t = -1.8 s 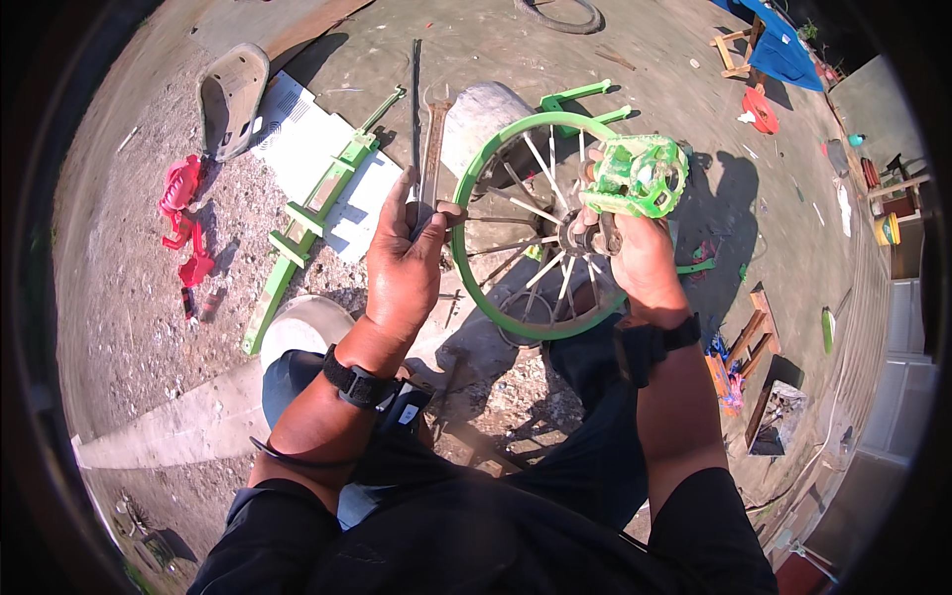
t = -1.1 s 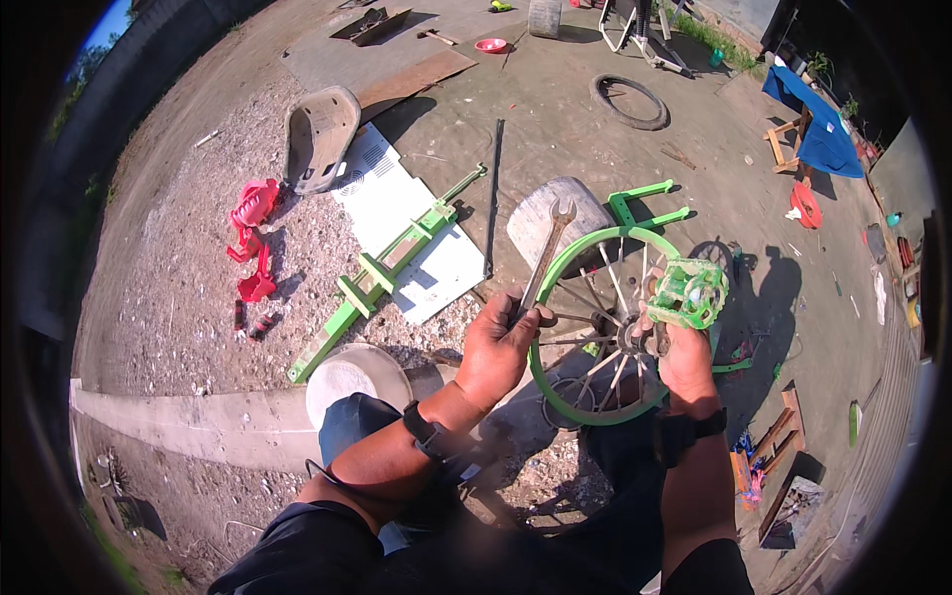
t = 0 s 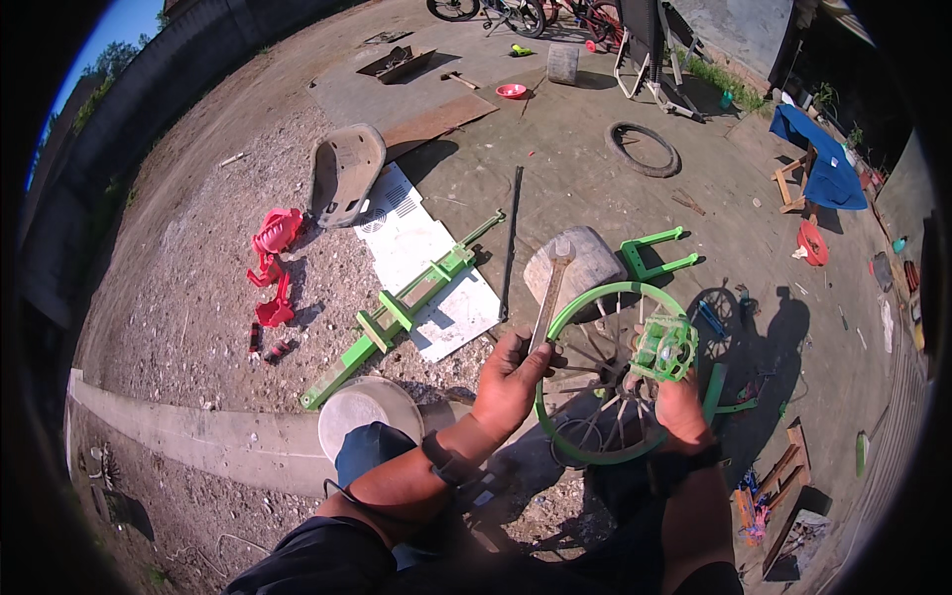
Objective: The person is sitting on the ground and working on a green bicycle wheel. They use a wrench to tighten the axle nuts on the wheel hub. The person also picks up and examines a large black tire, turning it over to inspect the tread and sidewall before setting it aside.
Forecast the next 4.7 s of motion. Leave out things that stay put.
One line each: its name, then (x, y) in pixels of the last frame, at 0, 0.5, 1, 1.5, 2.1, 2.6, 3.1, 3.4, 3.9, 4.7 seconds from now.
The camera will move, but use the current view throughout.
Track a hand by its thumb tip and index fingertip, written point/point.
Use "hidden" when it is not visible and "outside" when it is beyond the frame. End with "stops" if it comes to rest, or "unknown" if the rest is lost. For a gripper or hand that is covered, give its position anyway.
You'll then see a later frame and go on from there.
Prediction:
green spoked wheel with pedals: (613, 373) (573, 438) (550, 462) (547, 473) (547, 472) (544, 471) (553, 466) (557, 447) (585, 392) (588, 376)
open-ended steel wrench: (546, 305) (568, 351) (605, 422) (602, 421) (598, 421) (603, 421) (583, 413) (518, 317) (501, 311) (511, 318)
left hand: (547, 348)/(550, 344) (573, 376)/(574, 380) (596, 439)/(594, 445) (595, 443)/(586, 444) (591, 442)/(589, 446) (595, 442)/(594, 449) (571, 431)/(571, 439) (529, 334)/(541, 346) (513, 321)/(525, 328) (526, 333)/(536, 341)
right hand: (652, 358)/(641, 338) (573, 452)/(547, 436) (534, 503)/(517, 503) (536, 512)/(513, 511) (541, 512)/(516, 510) (536, 513)/(518, 512) (563, 495)/(527, 486) (587, 461)/(561, 443) (611, 393)/(601, 373) (628, 365)/(628, 334)

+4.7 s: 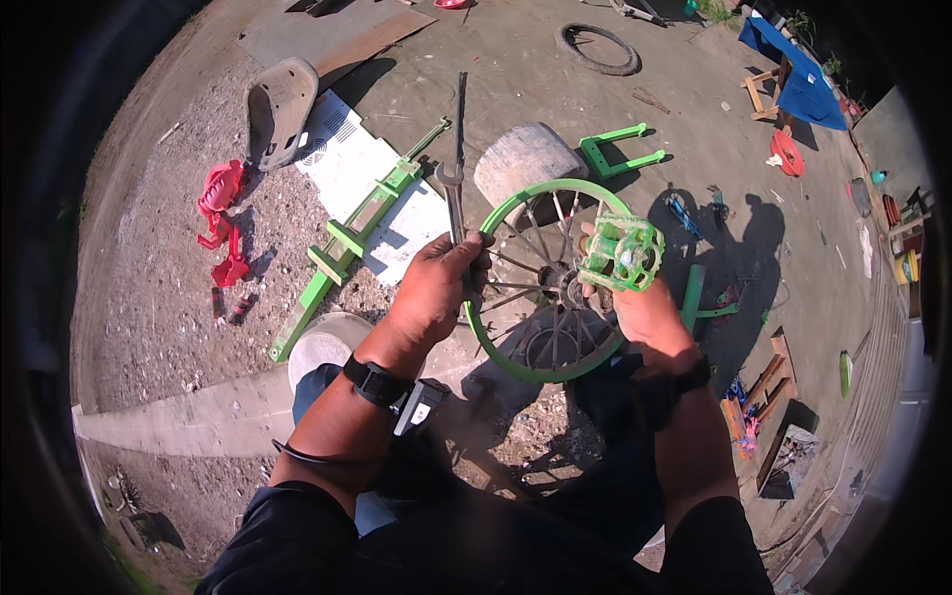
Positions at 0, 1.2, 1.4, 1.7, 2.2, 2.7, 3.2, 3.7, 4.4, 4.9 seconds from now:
green spoked wheel with pedals: (553, 281) (528, 308) (532, 311) (529, 315) (546, 287) (596, 260) (583, 267) (583, 269) (577, 272) (576, 275)
open-ended steel wrench: (457, 223) (511, 252) (504, 240) (503, 229) (435, 207) (466, 232) (473, 247) stops
left hand: (476, 237)/(489, 245) (555, 297)/(535, 263) (544, 273)/(534, 245) (533, 255)/(525, 231) (468, 214)/(461, 209) (501, 237)/(497, 248) (504, 275)/(510, 267) stops
right hand: (599, 265)/(596, 231) (563, 290)/(543, 273) (563, 285)/(547, 267) (563, 272)/(549, 250) (649, 226)/(599, 224) (725, 225)/(685, 202) (747, 234)/(676, 222) (749, 229)/(683, 233) (748, 226)/(690, 260) (740, 224)/(683, 234)

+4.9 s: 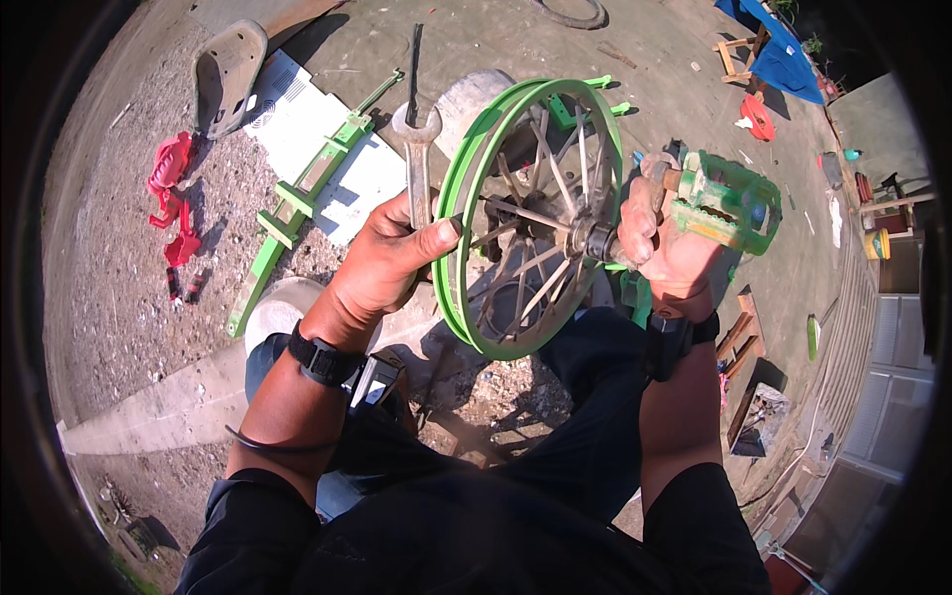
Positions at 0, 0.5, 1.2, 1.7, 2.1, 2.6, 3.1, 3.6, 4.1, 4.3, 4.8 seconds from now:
green spoked wheel with pedals: (535, 220) (537, 216) (540, 216) (542, 216) (542, 216) (541, 217) (549, 213) (554, 210) (559, 206) stops
open-ended steel wrench: (419, 195) (422, 191) (426, 192) (428, 188) (431, 185) (431, 186) (402, 183) (404, 186) stops
left hand: (451, 227)/(463, 219) (441, 212)/(460, 213) (445, 208)/(464, 216) (439, 192)/(464, 208) (438, 189)/(466, 209) (441, 190)/(467, 212) (400, 164)/(432, 192) (407, 166)/(435, 193) (414, 171)/(438, 194) stops
right hand: (717, 172)/(654, 178) (718, 178)/(653, 165) (720, 180)/(647, 164) (713, 179)/(649, 164) (721, 182)/(650, 162) (716, 175)/(647, 163) (703, 173)/(647, 174) (715, 171)/(658, 177) (706, 175)/(663, 172) (699, 177)/(662, 169) (693, 172)/(660, 163)

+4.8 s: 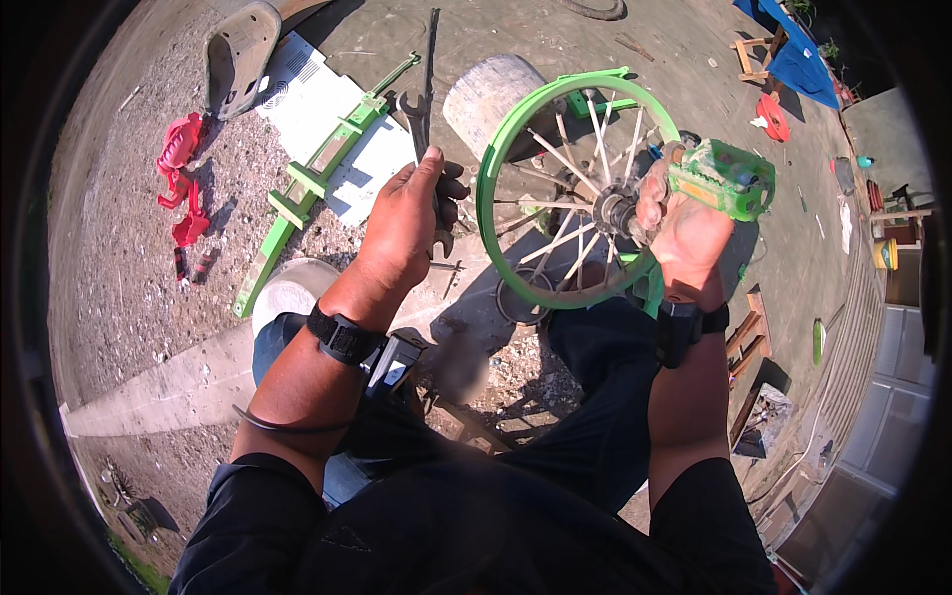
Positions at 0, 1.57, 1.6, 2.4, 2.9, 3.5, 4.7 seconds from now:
green spoked wheel with pedals: (582, 193) (583, 194) (583, 194) (576, 195) (540, 204) (408, 217) (433, 225)
open-ended steel wrench: (427, 167) (426, 165) (426, 165) (455, 179) (454, 162) (405, 152) (420, 184)
left hand: (433, 151)/(456, 175) (434, 151)/(455, 175) (434, 151)/(455, 175) (503, 201)/(483, 201) (488, 195)/(463, 193) (422, 193)/(389, 178) (429, 195)/(410, 201)
right hand: (712, 165)/(680, 155) (713, 160)/(683, 155) (714, 160)/(683, 154) (718, 160)/(680, 153) (689, 160)/(644, 151) (597, 170)/(575, 177) (604, 173)/(585, 172)

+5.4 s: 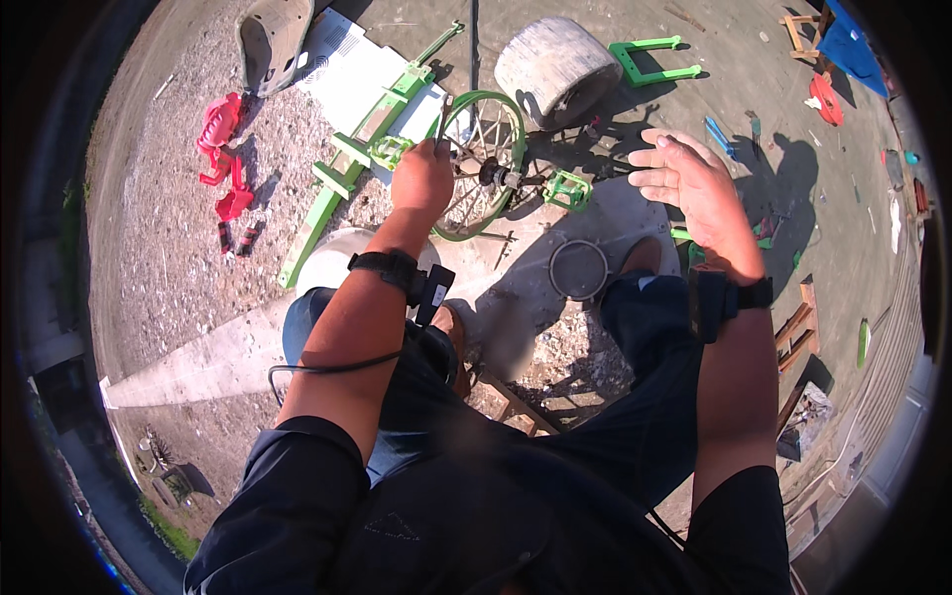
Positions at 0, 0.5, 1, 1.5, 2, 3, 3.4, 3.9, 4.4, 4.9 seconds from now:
green spoked wheel with pedals: (476, 167) (450, 160) stops
open-ended steel wrench: (440, 137) (449, 150) (502, 236) hidden hidden hidden hidden hidden hidden hidden
wide black tire with plastic hub: (556, 73) (556, 73) (556, 73) (556, 73) (543, 82) (565, 92) (566, 99) outside hidden outside
left hand: (446, 141)/(437, 155) (463, 161)/(462, 172) (498, 256)/(507, 227) (500, 288)/(508, 283) (516, 275)/(512, 266) (543, 120)/(513, 91) (558, 106)/(533, 82) (651, 92)/(696, 17) (707, 178)/outside outside
right hand: (666, 139)/(647, 138) (692, 130)/(666, 127) (694, 136)/(674, 135) (605, 101)/(615, 121) (548, 98)/(570, 103) (592, 136)/(594, 133) (612, 130)/(599, 128) (786, 66)/(714, 34) unknown

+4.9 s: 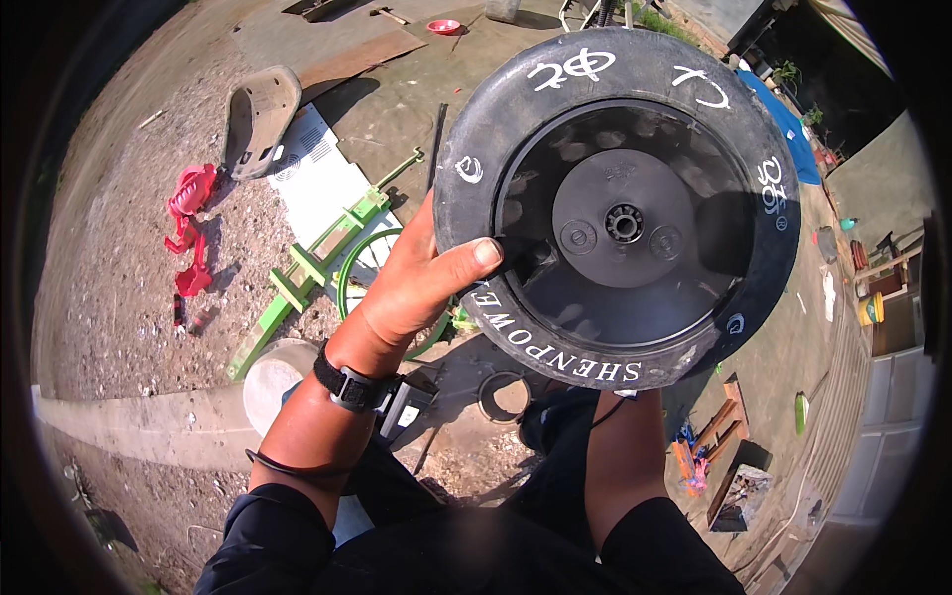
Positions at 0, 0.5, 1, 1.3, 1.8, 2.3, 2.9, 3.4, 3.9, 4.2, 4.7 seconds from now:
wide black tire with plastic hub: (619, 213) (607, 205) (606, 209) (603, 211) (600, 210) (591, 202) (587, 199) (582, 198) stops
left hand: (502, 248)/(494, 172) (486, 232)/(481, 170) (479, 239)/(479, 172) (477, 245)/(478, 175) (480, 240)/(480, 176) (477, 228)/(480, 179) (472, 225)/(479, 181) (468, 222)/(475, 185) stops

